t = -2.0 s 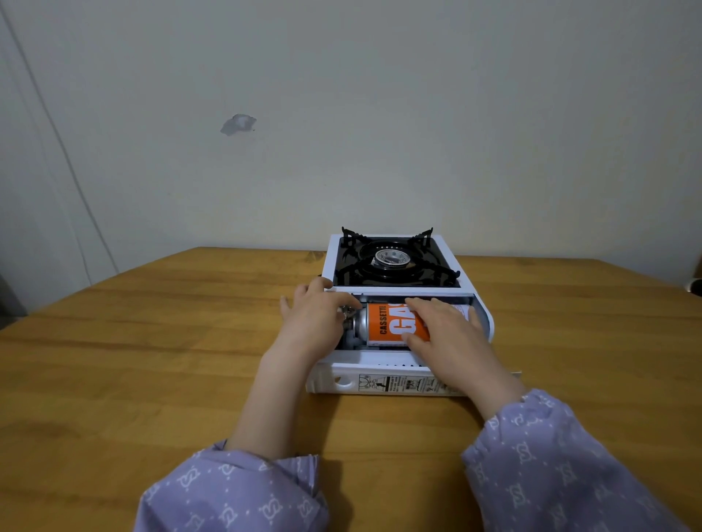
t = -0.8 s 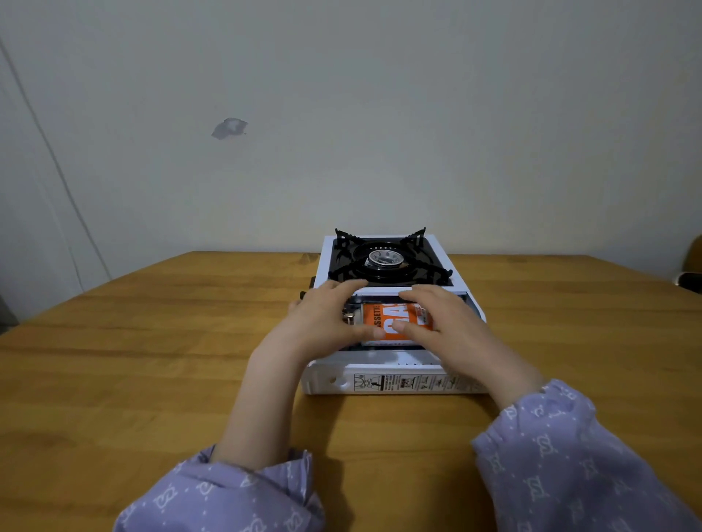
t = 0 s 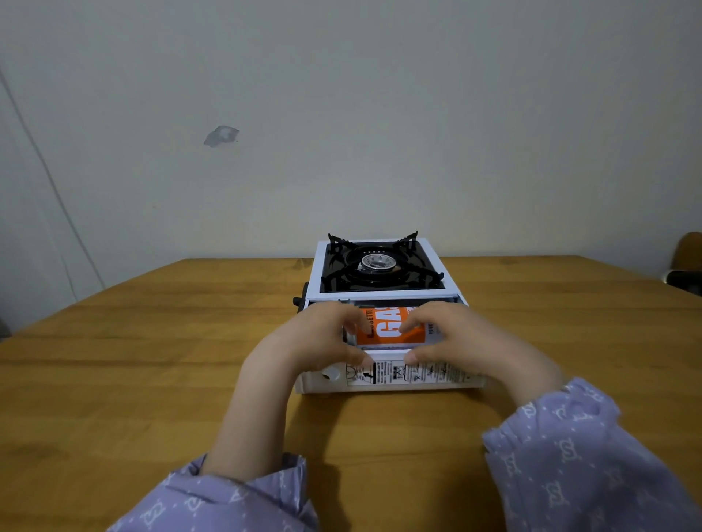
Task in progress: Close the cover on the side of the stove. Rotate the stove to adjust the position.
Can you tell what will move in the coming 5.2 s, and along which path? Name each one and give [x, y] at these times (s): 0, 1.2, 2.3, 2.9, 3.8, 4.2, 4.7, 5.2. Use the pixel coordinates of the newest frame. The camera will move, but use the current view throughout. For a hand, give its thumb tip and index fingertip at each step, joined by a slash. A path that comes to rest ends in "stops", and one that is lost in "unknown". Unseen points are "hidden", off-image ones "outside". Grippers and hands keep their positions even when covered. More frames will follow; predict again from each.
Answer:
white portable gas stove: [382, 296] [382, 296] [383, 297] [383, 297] [391, 302] [393, 307] [390, 314] [388, 317]
white hinged stove cover: [389, 371] [386, 316] [388, 314] [388, 313] [408, 317] [422, 319] [444, 318] [451, 315]
black stove control knob: hidden hidden hidden [294, 327] [311, 341] [328, 356] [362, 371] [395, 386]
left hand: [373, 363]/[373, 331] [387, 332]/[363, 294] [362, 338]/[295, 286] [351, 334]/[289, 298] [380, 341]/[311, 333] [369, 334]/[331, 346] [351, 341]/[363, 373] [330, 324]/[313, 334]
right hand: [400, 357]/[395, 325] [390, 335]/[397, 290] [412, 333]/[484, 278] [417, 330]/[487, 286] [426, 341]/[480, 341] [402, 345]/[440, 336] [428, 334]/[451, 318] [447, 339]/[464, 338]

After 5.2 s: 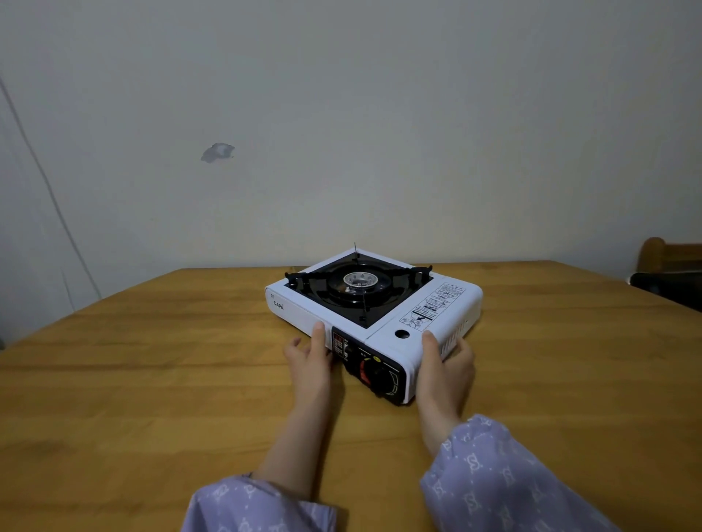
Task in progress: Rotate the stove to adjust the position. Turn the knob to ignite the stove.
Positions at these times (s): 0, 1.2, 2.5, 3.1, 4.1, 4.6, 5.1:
white portable gas stove: [373, 316] [352, 313] [343, 311] [341, 312] stops
white hinged stove cover: [430, 314] [426, 302] [416, 295] [414, 292] stops
black stove control knob: [381, 378] [409, 369] [422, 357] [425, 351] stops
left hand: [321, 324]/[305, 335] [336, 328]/[314, 332] [347, 331]/[313, 347] [352, 330]/[316, 350] [327, 332]/[262, 349] [355, 341]/[356, 331] [354, 341]/[356, 331]
right hand: [426, 334]/[442, 333] [433, 327]/[435, 327] [430, 338]/[439, 318] [432, 328]/[440, 311] [433, 324]/[448, 300] [391, 344]/[387, 335] [388, 350]/[390, 351]

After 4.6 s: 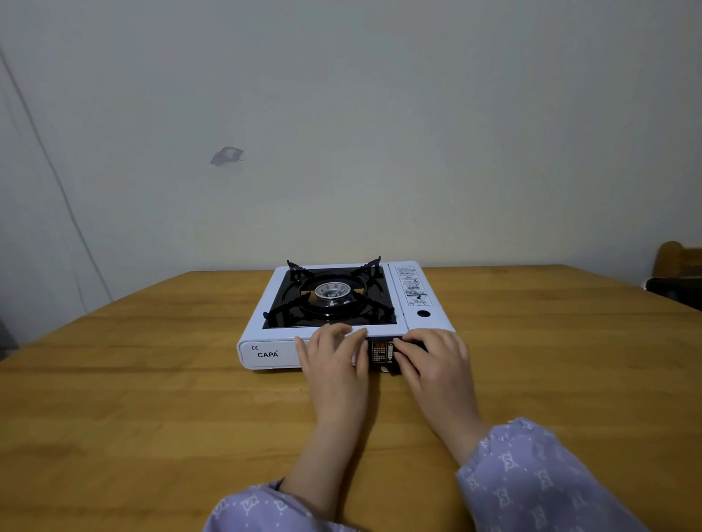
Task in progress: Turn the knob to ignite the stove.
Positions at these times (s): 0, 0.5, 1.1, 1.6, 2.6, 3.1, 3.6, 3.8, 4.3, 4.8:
left hand: [364, 347]/[365, 336] [363, 346]/[365, 336] [361, 347]/[365, 336] [361, 347]/[366, 336] [356, 356]/[364, 336] [358, 366]/[364, 341] [353, 367]/[354, 341] [355, 369]/[355, 340] stops
right hand: [401, 351]/[397, 341] [398, 356]/[399, 357] [400, 370]/[404, 382] [404, 379]/[406, 395] [423, 364]/[437, 358] [428, 367]/[437, 364] [441, 374]/[434, 367] [445, 373]/[432, 365] [434, 360]/[429, 372] [445, 383]/[438, 385]

